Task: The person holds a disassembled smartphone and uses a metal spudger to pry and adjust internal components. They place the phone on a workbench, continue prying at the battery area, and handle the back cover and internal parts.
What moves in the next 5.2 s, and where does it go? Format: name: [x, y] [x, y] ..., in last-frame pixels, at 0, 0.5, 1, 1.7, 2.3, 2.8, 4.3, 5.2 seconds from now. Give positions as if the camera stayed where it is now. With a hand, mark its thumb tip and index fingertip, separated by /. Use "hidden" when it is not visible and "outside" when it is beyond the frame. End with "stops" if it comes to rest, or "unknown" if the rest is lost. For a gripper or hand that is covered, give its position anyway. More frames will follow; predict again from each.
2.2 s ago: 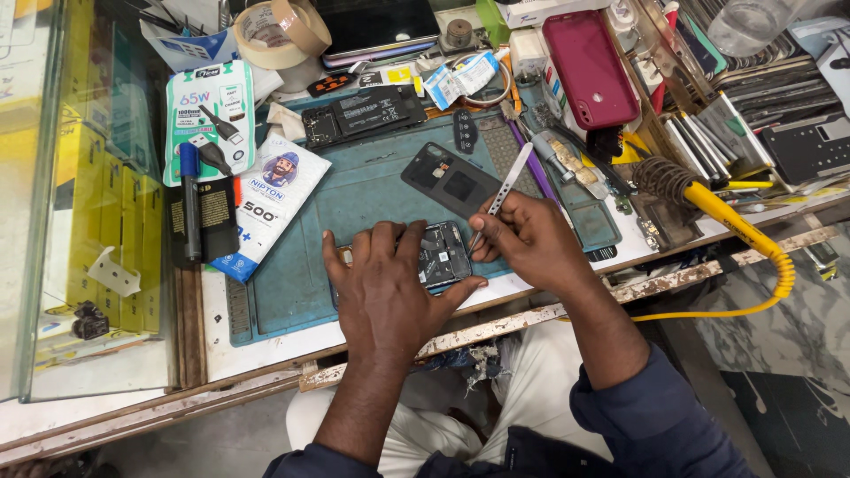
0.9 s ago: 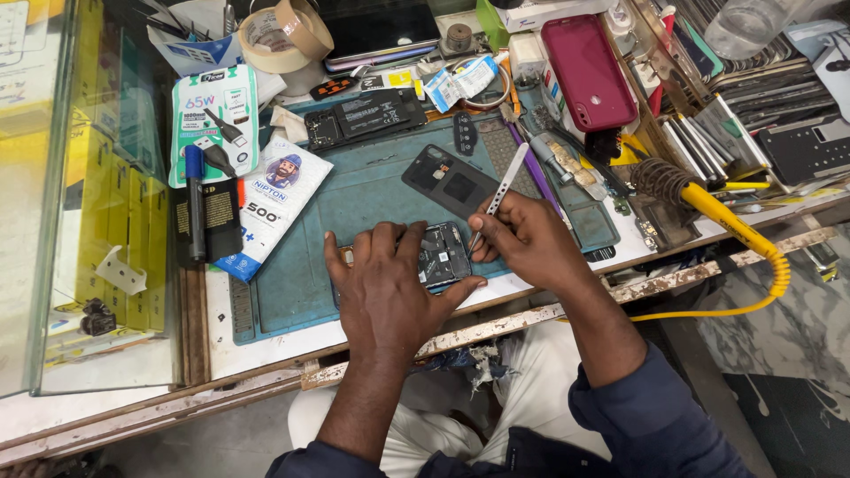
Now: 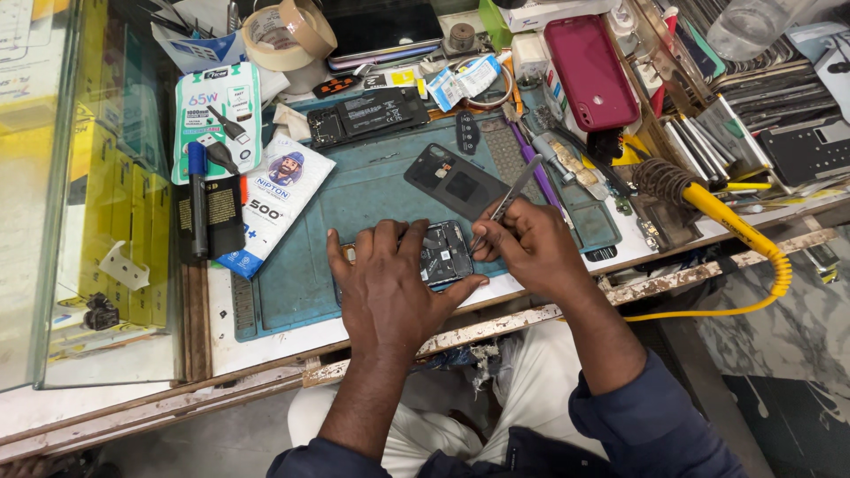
metal tweezers: [506, 202] [509, 203] [509, 207] [510, 205] [518, 216] [512, 225] stops
opened smartphone with exposed battery: [408, 259] [408, 260] [408, 261] [407, 260] [404, 262] [395, 283] [376, 295] [386, 285]
left hand: [486, 282]/[419, 225] [486, 282]/[419, 227] [485, 283]/[419, 228] [485, 282]/[417, 227] [459, 275]/[447, 260] [433, 282]/[430, 273] [329, 306]/[325, 298] [367, 276]/[355, 250]

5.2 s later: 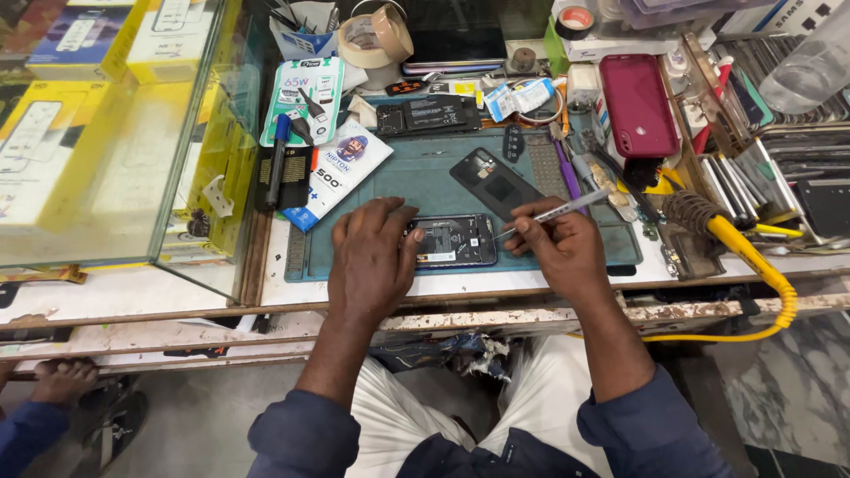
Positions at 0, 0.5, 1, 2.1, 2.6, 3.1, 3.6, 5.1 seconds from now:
metal tweezers: [551, 215] [537, 234] [533, 237] [551, 215] [541, 211] [526, 202] stops
left hand: [419, 232]/[412, 209] [440, 254]/[409, 208] [440, 254]/[410, 211] [442, 256]/[410, 207] [444, 267]/[415, 208] stops
right hand: [522, 222]/[517, 217] [502, 245]/[499, 244] [498, 249]/[495, 251] [511, 222]/[514, 207] [507, 214]/[509, 203] [486, 205]/[490, 199] stops

